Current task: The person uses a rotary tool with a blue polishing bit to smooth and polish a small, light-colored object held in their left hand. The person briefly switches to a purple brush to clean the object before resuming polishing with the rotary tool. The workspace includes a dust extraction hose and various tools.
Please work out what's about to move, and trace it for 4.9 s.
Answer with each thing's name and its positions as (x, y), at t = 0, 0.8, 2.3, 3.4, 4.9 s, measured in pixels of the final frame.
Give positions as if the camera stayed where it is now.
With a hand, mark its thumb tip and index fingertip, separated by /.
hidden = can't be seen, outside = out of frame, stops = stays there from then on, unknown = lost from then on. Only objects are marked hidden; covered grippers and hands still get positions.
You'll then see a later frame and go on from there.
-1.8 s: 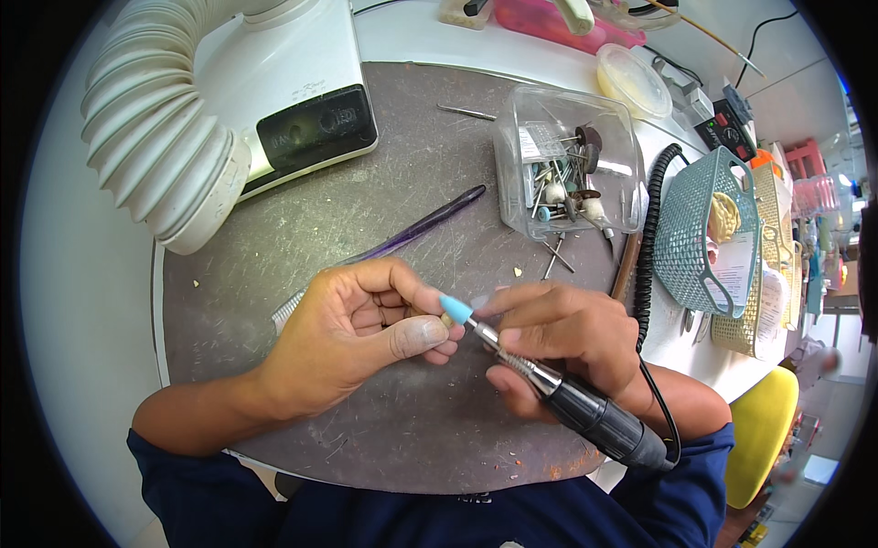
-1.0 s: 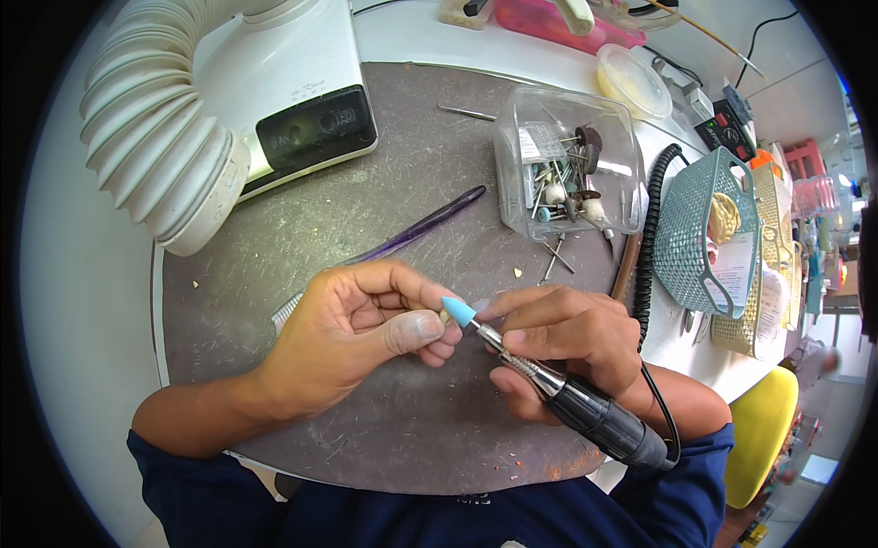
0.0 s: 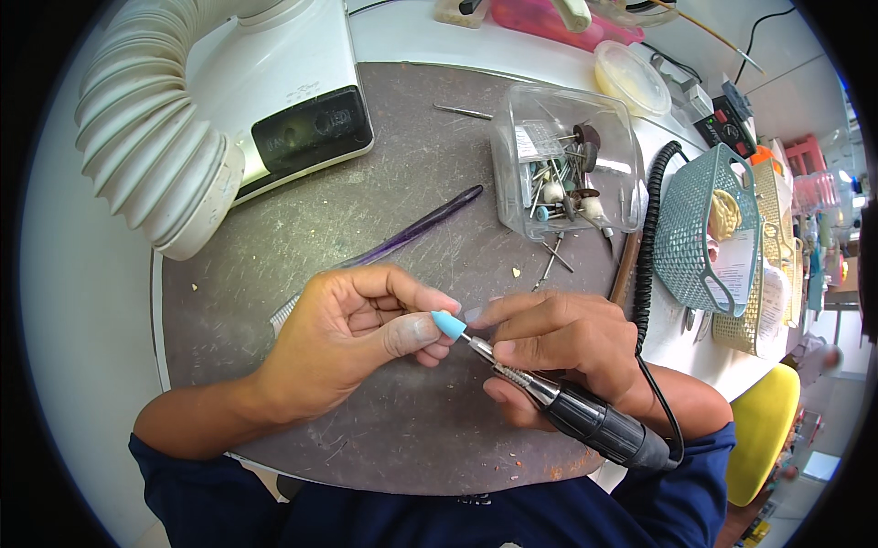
black and silver rotary tool with blue bit: (564, 403) (572, 396) (572, 394) (581, 374) (570, 383)
left hand: (437, 326)/(444, 307) (433, 327)/(436, 297) (435, 330)/(435, 304) (426, 326)/(422, 297) (424, 329)/(428, 307)
right hand: (484, 374)/(509, 342) (494, 370)/(525, 331) (498, 381)/(520, 345) (503, 373)/(520, 324) (490, 367)/(508, 338)

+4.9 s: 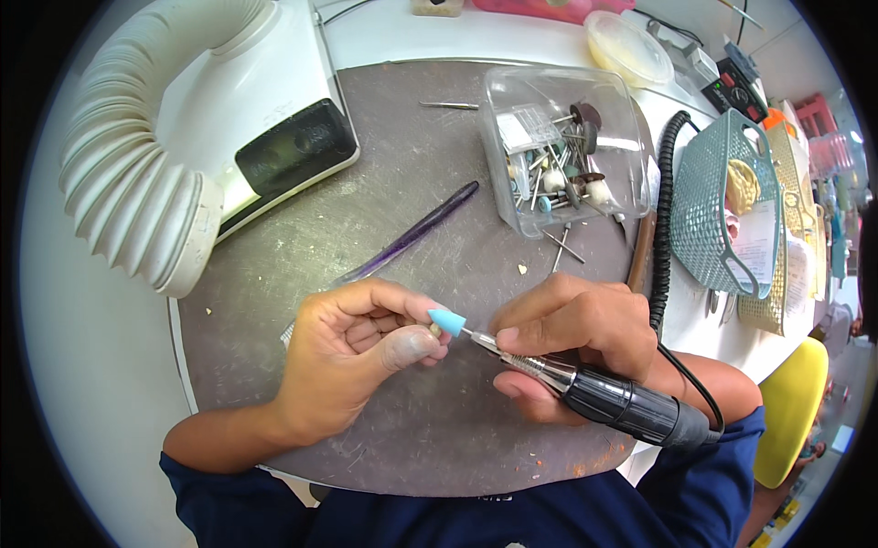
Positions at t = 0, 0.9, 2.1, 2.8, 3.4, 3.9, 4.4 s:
black and silver rotary tool with blue bit: (579, 388) (586, 391) (569, 400) (561, 404) (549, 409) (548, 411) (550, 416)
small tooth-colored dental crown: (435, 329) (418, 314) (445, 335) (442, 337) (443, 343) (448, 343) hidden
left hand: (428, 338)/(431, 316) (414, 324)/(406, 295) (438, 347)/(413, 323) (434, 350)/(415, 331) (431, 354)/(408, 334) (439, 349)/(412, 329) (431, 353)/(412, 333)
right hand: (496, 374)/(510, 345) (501, 377)/(520, 340) (488, 379)/(498, 350) (484, 378)/(492, 351) (481, 379)/(486, 355) stops

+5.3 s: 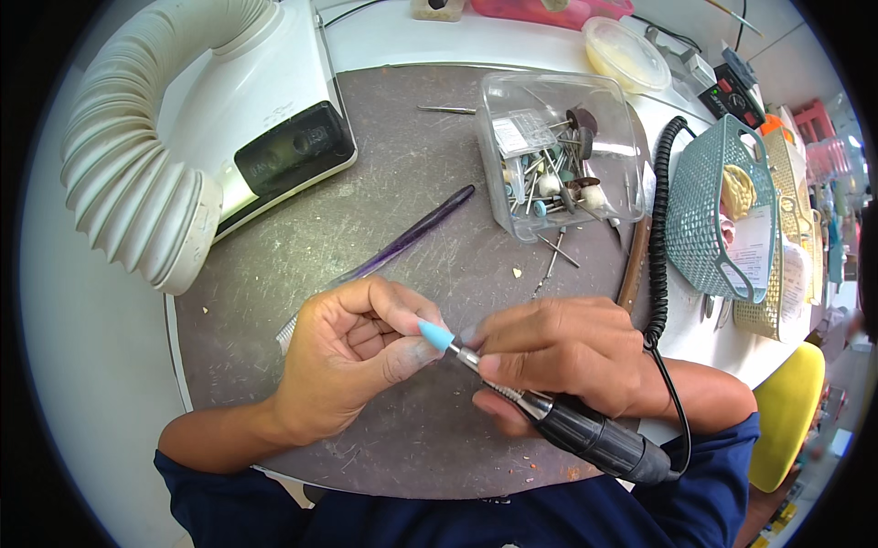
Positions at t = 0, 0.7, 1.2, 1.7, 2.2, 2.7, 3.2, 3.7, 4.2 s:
left hand: (434, 353)/(407, 327) (431, 341)/(404, 319) (434, 340)/(405, 316) (424, 343)/(405, 322) (430, 340)/(405, 319) (429, 342)/(405, 318) (429, 344)/(409, 317) (426, 336)/(413, 307) (423, 335)/(422, 312)

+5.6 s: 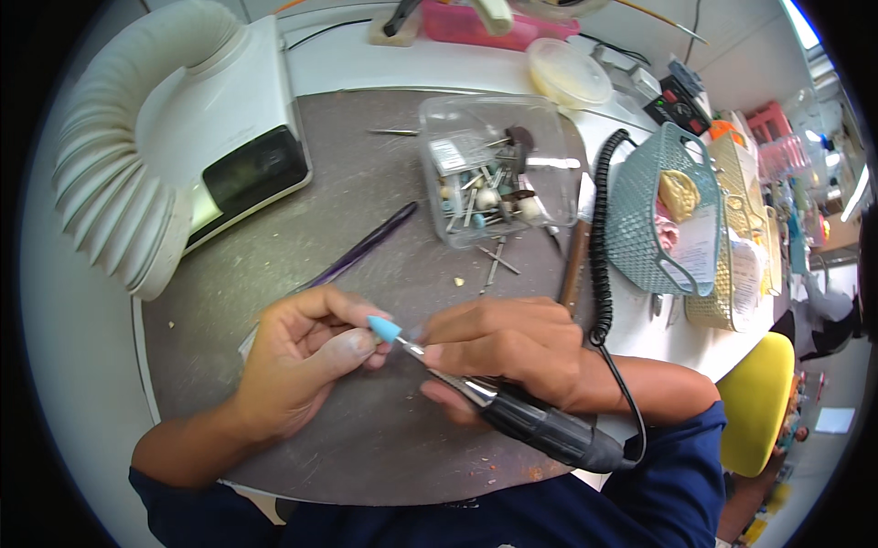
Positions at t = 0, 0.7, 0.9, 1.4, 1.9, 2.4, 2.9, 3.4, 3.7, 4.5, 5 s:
black and silver rotary tool with blue bit: (499, 404) (510, 389) (503, 382) (485, 333) (501, 296) (536, 319) (537, 342) (531, 362) stops
small tooth-colored dental crown: (376, 337) (363, 332) (349, 333) (360, 302) (372, 271) (384, 241) (402, 247) (415, 259) (434, 269) (423, 271) hidden
left hand: (368, 342)/(374, 324) (352, 340)/(350, 317) (351, 340)/(342, 317) (313, 306)/(314, 266) (366, 240)/(362, 217) (388, 255)/(391, 225) (396, 262)/(405, 232) (404, 269)/(417, 241) (424, 281)/(436, 255) (416, 286)/(428, 258) (418, 288)/(426, 267)
right hand: (431, 380)/(434, 359) (430, 377)/(436, 341) (429, 362)/(434, 332) (428, 325)/(435, 292) (454, 272)/(473, 236) (464, 277)/(493, 237) (467, 298)/(487, 266) (458, 319)/(476, 289) (470, 329)/(489, 301) (467, 320)/(484, 293) (467, 328)/(483, 300)

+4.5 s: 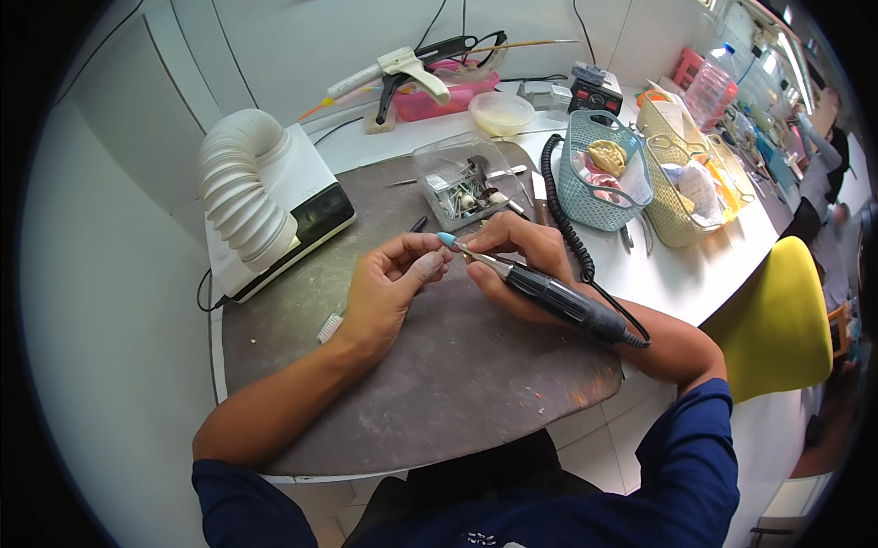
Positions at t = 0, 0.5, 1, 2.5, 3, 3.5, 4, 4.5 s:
black and silver rotary tool with blue bit: (531, 284) (533, 286) (528, 287) (546, 308) (537, 311) stops
small tooth-colored dental crown: (442, 251) hidden hidden (453, 286) (450, 283) (448, 281) (445, 278) hidden
left hand: (439, 258)/(443, 245) (440, 257)/(443, 249) (437, 257)/(443, 249) (449, 288)/(451, 278) (445, 285)/(451, 273) stops
right hand: (476, 267)/(480, 246) (477, 272)/(481, 250) (476, 276)/(477, 256) (489, 303)/(488, 272) (482, 308)/(481, 281) stops

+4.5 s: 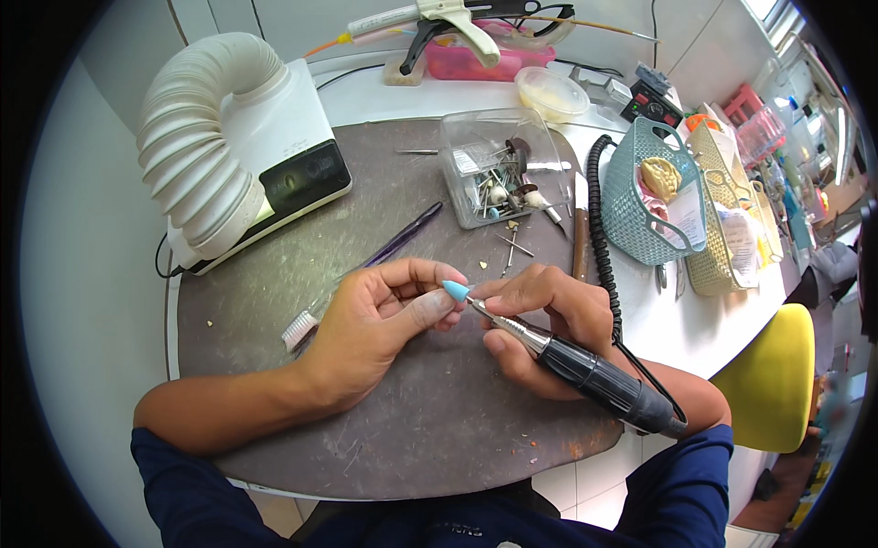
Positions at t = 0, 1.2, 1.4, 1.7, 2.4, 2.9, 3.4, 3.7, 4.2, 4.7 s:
black and silver rotary tool with blue bit: (561, 358) (575, 344) (573, 339) (571, 344) (564, 351) (561, 350) (561, 351) (561, 352) (566, 350) (568, 349)
left hand: (451, 298)/(459, 281) (472, 292)/(486, 280) (473, 289)/(486, 277) (472, 291)/(483, 279) (456, 296)/(469, 283) (455, 295)/(465, 283) unknown
right hand: (491, 335)/(495, 304) (510, 320)/(524, 293) (511, 316)/(523, 290) (510, 320)/(520, 291) (496, 332)/(504, 297) (495, 329)/(501, 298) unknown

